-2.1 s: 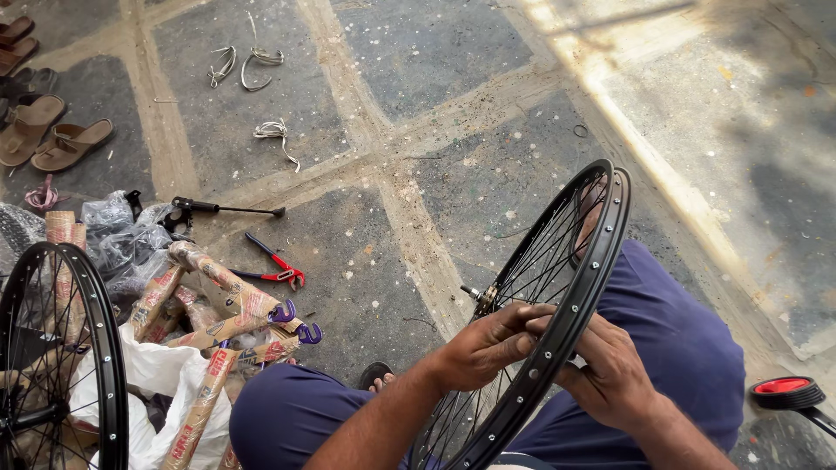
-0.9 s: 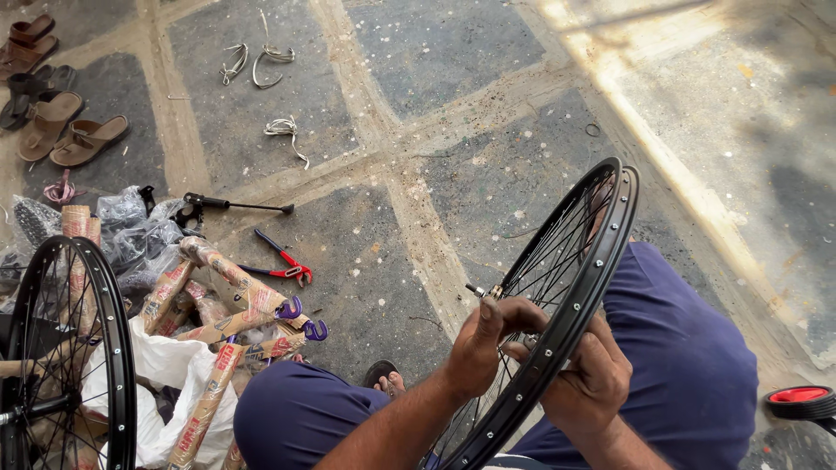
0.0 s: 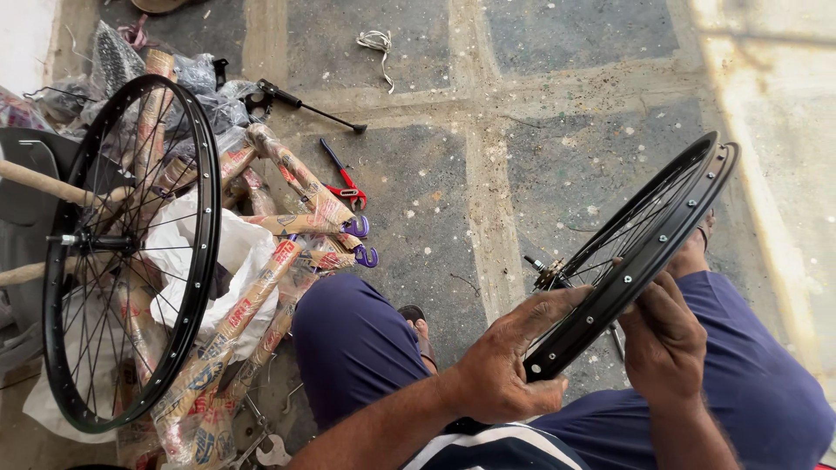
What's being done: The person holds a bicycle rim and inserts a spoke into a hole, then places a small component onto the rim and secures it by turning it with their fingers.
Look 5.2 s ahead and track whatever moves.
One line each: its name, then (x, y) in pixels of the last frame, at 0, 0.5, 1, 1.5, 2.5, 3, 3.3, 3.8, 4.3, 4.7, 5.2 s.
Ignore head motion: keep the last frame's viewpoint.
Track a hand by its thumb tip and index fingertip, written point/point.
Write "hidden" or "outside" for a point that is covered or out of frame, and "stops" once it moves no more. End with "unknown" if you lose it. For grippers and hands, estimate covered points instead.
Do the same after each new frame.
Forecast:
black spoked bicycle wheel: (604, 277) (602, 277) (595, 276) (590, 271) (594, 272) (602, 272) (607, 276) (600, 279) (605, 285) (614, 294) (601, 296)
small metal spoke key: hidden hidden hidden hidden (597, 317) hidden hidden hidden (616, 334) hidden hidden
left hand: (553, 384)/(581, 294) (541, 387)/(571, 295) (537, 391)/(539, 281) (529, 390)/(527, 276) (526, 390)/(519, 279) (558, 408)/(534, 281) (556, 409)/(537, 286) (546, 409)/(531, 295) (550, 410)/(532, 297) (563, 416)/(545, 305) (606, 348)/(629, 248)
right hand: (621, 303)/(620, 277) (637, 282)/(601, 271) (611, 326)/(599, 307) (594, 306)/(593, 275) (579, 278)/(604, 288) (579, 337)/(558, 299) (588, 294)/(607, 280) (557, 316)/(548, 302) (573, 327)/(593, 304) (628, 352)/(606, 305) (605, 353)/(597, 323)

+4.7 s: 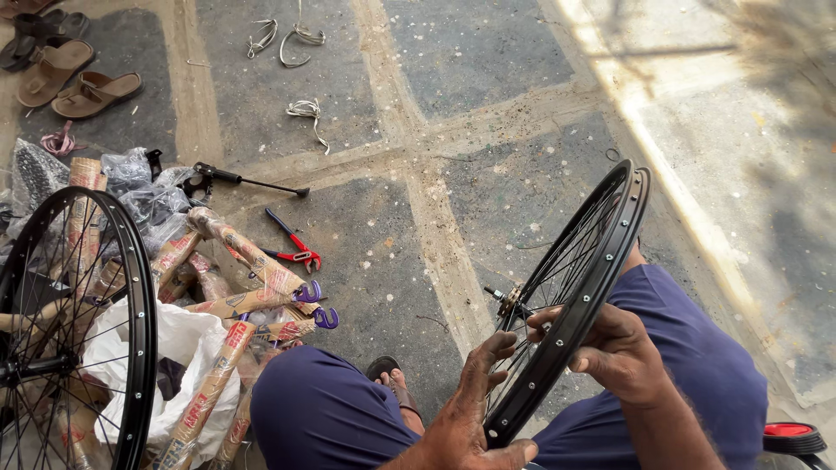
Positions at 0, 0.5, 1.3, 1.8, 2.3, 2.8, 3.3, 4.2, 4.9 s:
black spoked bicycle wheel: (555, 311) (543, 316) (546, 300) (543, 293) (546, 300) (549, 301) (541, 298) (550, 301) (559, 305)
left hand: (531, 444)/(499, 333) (554, 366)/(557, 266) (513, 440)/(501, 332) (523, 431)/(488, 313) (532, 440)/(488, 318) (531, 440)/(493, 323) (522, 430)/(480, 319) (530, 433)/(489, 323) (536, 443)/(499, 326)
right hand: (578, 364)/(551, 322) (560, 369)/(548, 341) (575, 346)/(542, 321) (542, 367)/(546, 323) (552, 372)/(530, 352) (566, 361)/(542, 330) (539, 357)/(522, 315) (519, 337)/(546, 317) (575, 367)/(535, 335)

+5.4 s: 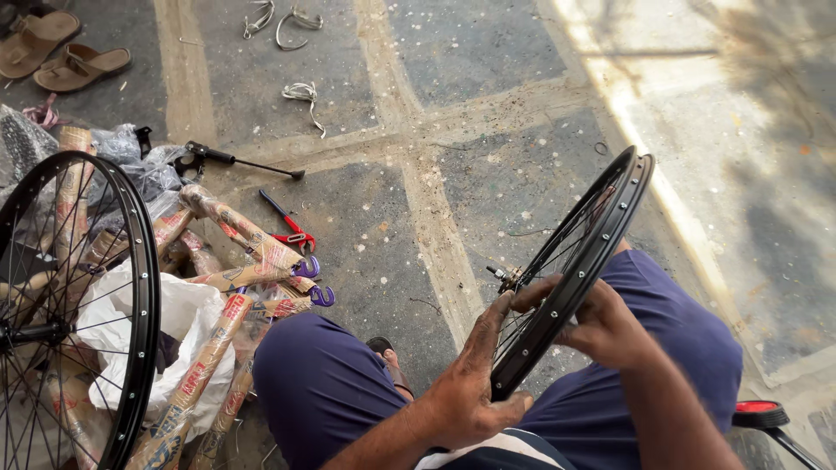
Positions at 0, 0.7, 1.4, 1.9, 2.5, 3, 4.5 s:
black spoked bicycle wheel: (559, 283) (529, 280) (539, 276) (542, 273) (550, 275) (535, 288) (545, 270)
left hand: (529, 400)/(498, 290) (500, 384)/(467, 283) (507, 398)/(475, 296) (511, 399)/(475, 295) (518, 400)/(482, 294) (579, 316)/(562, 220) (514, 390)/(477, 285)
right hand: (538, 338)/(525, 300) (486, 292)/(486, 273) (511, 308)/(531, 295) (541, 327)/(513, 280) (526, 324)/(532, 291) (561, 291)/(547, 275) (516, 298)/(515, 280)

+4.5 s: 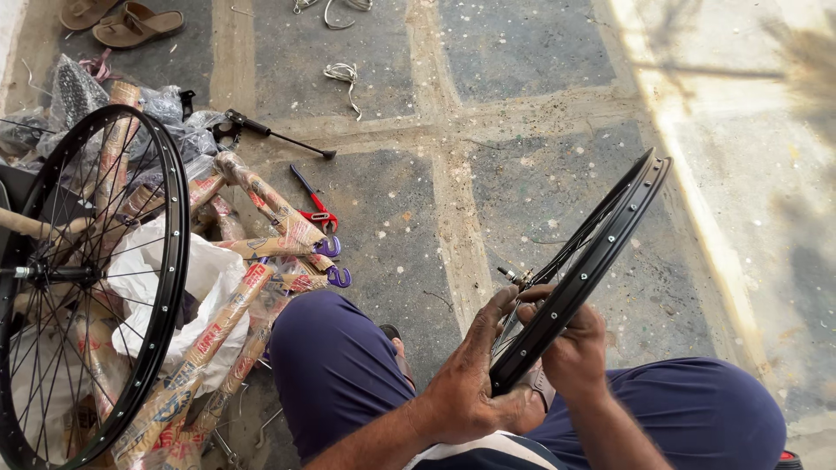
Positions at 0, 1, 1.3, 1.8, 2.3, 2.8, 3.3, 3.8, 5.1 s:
black spoked bicycle wheel: (568, 281) (546, 290) (546, 290) (569, 279) (575, 282) (570, 276) (574, 280) (568, 283) (583, 289)
small metal spoke key: hidden hidden (560, 310) (564, 316) (568, 323) (572, 330) hidden hidden (582, 345)
left hand: (521, 397)/(496, 287) (574, 311)/(569, 225) (515, 372)/(525, 276) (520, 389)/(504, 281) (525, 398)/(504, 283) (518, 391)/(502, 279) (527, 399)/(505, 284) (536, 401)/(496, 286) (543, 405)/(510, 291)
right hand: (534, 305)/(535, 286) (540, 320)/(545, 310) (558, 325)/(566, 307) (560, 322)/(559, 307) (539, 319)/(554, 296) (533, 301)/(564, 306) (558, 348)/(526, 312) (521, 305)/(525, 295) (546, 330)/(579, 308)

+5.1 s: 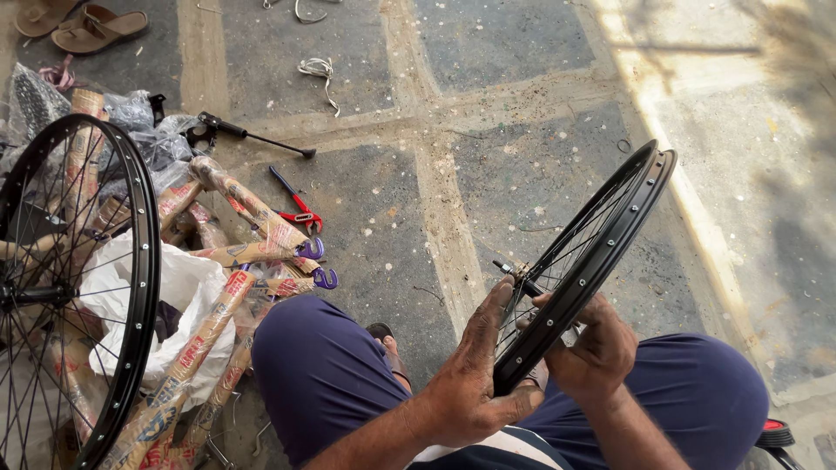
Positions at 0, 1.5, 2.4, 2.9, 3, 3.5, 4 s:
black spoked bicycle wheel: (570, 277) (540, 276) (550, 270) (557, 270) (560, 270) (553, 268) (560, 271)
small metal spoke key: (571, 334) (538, 308) hidden hidden hidden (544, 329) hidden
left hand: (535, 396)/(497, 283) (509, 358)/(516, 258) (528, 379)/(480, 269) (536, 382)/(491, 277) stops
right hand: (535, 321)/(566, 297) (547, 320)/(547, 303) (511, 328)/(497, 296) (519, 304)/(533, 285) (515, 294)/(518, 283) (530, 353)/(526, 310) (558, 334)/(532, 302)

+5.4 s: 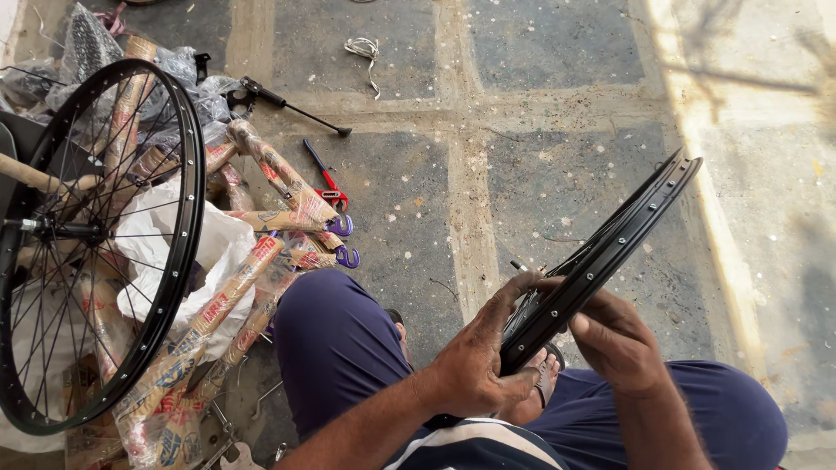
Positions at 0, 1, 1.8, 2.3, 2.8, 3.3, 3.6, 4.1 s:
black spoked bicycle wheel: (581, 279) (581, 277) (594, 279) (598, 281) (591, 281) (595, 289) (559, 295) (577, 281)
small metal spoke key: hidden (557, 326) (587, 332) (584, 334) (581, 336) (578, 337) hidden hidden
left hand: (527, 378)/(529, 270) (525, 377)/(514, 269) (537, 385)/(527, 273) (539, 385)/(528, 273) (529, 388)/(517, 273) (560, 385)/(548, 266) (583, 310)/(593, 213) (535, 378)/(517, 276)
right hand: (582, 320)/(554, 287) (527, 297)/(537, 282) (593, 332)/(588, 298) (525, 339)/(522, 316) (566, 345)/(551, 308) (580, 345)/(579, 318) (588, 316)/(586, 301) (562, 318)/(540, 294)

